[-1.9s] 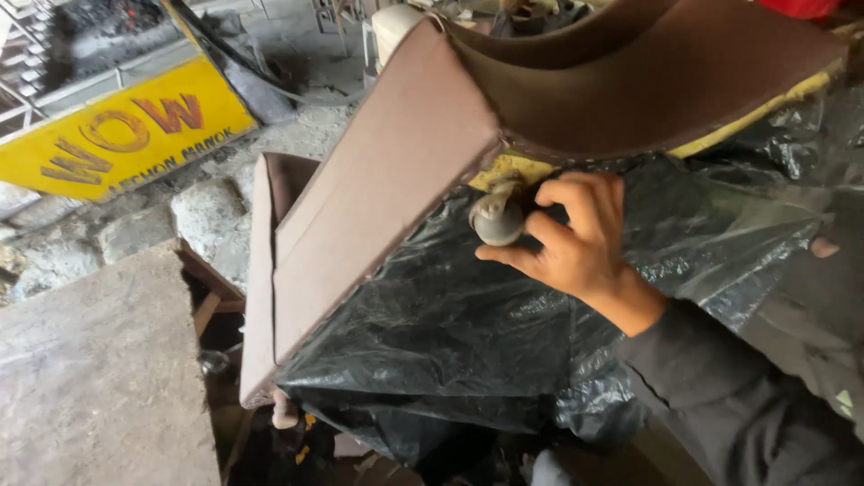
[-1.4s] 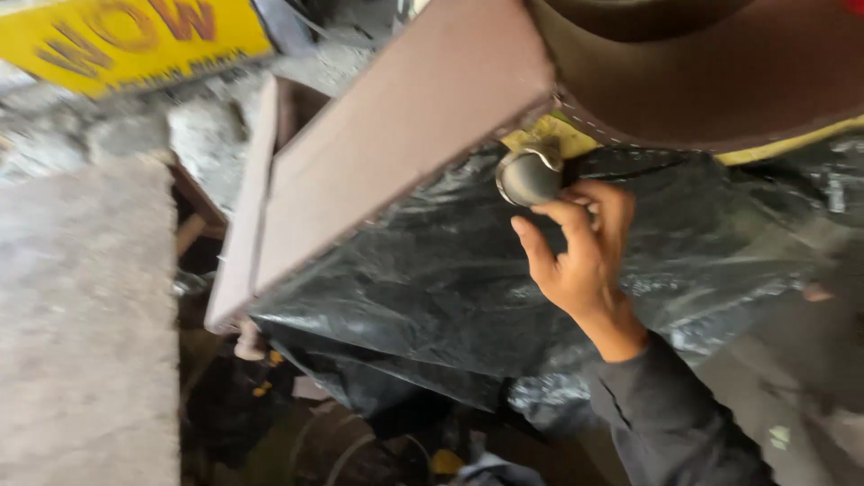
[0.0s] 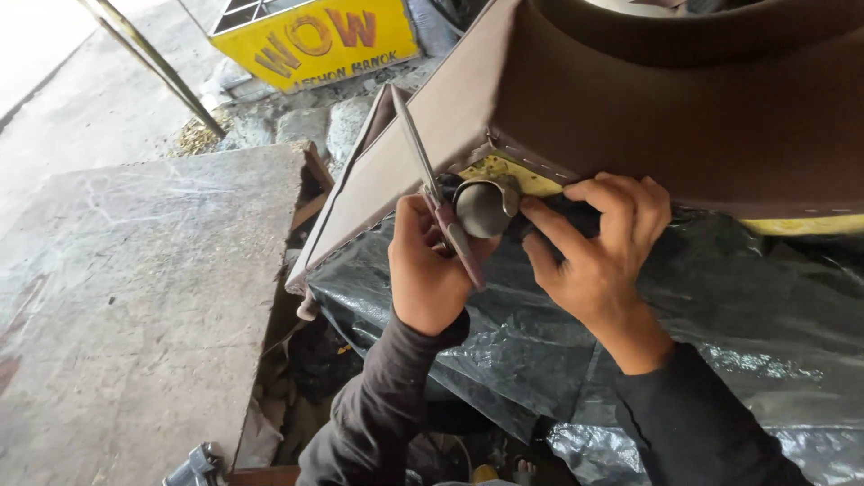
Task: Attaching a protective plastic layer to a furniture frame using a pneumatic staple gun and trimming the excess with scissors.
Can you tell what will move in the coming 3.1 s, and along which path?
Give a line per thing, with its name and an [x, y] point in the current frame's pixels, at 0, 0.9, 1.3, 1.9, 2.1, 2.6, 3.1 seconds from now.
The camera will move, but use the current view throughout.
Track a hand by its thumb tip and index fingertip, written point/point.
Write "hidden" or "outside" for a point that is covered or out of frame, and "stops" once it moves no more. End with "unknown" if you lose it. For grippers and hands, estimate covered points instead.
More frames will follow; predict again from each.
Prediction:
scissors with maroon handles: [440, 205] [469, 333] [459, 309] [461, 298] [464, 293] [479, 284] [479, 284]
black plastic sheet: [567, 344] [538, 333] [532, 329] [535, 327] [538, 324] [545, 322] [546, 319]
left hand: [497, 236]/[446, 221] [493, 384]/[471, 404] [488, 350]/[458, 391] [481, 345]/[420, 359] [483, 340]/[418, 355] [446, 340]/[426, 369] [444, 341]/[424, 363]
right hand: [533, 218]/[526, 207] [525, 212]/[516, 218] [527, 216]/[522, 221] [525, 234]/[513, 221] [526, 230]/[516, 222] [524, 227]/[516, 223] [537, 221]/[524, 225]

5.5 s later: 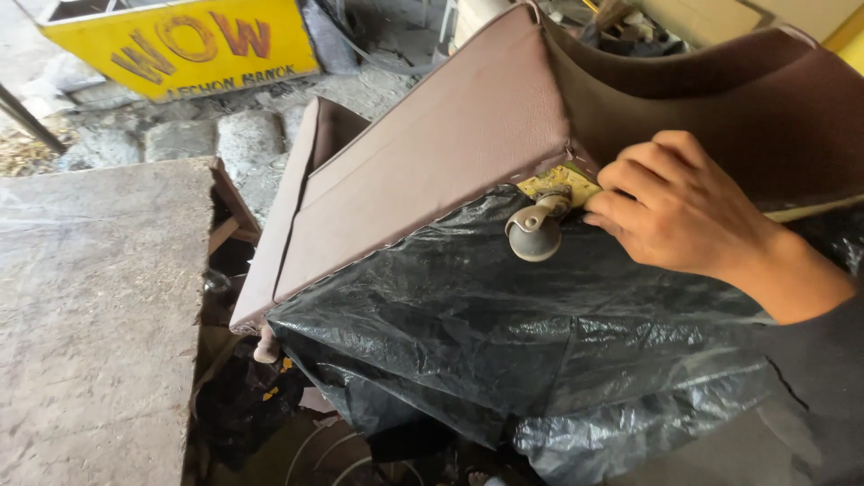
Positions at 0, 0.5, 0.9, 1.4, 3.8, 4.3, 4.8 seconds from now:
pneumatic staple gun: hidden outside outside outside hidden [520, 414] [671, 309]
black plastic sheet: [540, 337] [655, 338] [713, 318] [711, 305] [579, 321] [629, 332] [733, 326]
ball caster wheel: [535, 232] [535, 232] [550, 224] [551, 224] [552, 232] stops
right hand: [591, 207]/[607, 206] [603, 214]/[607, 191] [604, 197]/[631, 191] [611, 189]/[642, 177] [607, 194]/[574, 127] [599, 194]/[563, 120] [603, 193]/[562, 119]

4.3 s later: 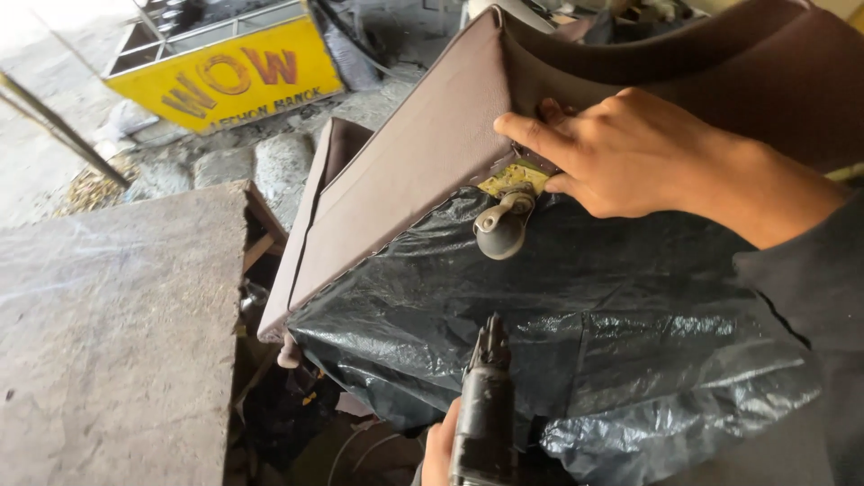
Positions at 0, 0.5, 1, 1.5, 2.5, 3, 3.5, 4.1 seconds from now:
pneumatic staple gun: [486, 409] [595, 300] [611, 292] [638, 297] [550, 412] [409, 426] [455, 318] [554, 236]
black plastic sheet: [567, 324] [667, 314] [692, 343] stops
left hand: [503, 427]/[494, 408] [587, 331]/[577, 323] [599, 326]/[593, 331] [596, 319]/[598, 297] [538, 416]/[496, 352] [429, 447]/[412, 388] [455, 386]/[419, 270] [518, 329]/[478, 220]
right hand: [553, 188]/[503, 119] [556, 186]/[504, 118] [578, 144]/[515, 118] [605, 125]/[509, 115] [581, 177]/[558, 110] [528, 161]/[499, 119] [516, 188]/[498, 124] [527, 192]/[501, 94]

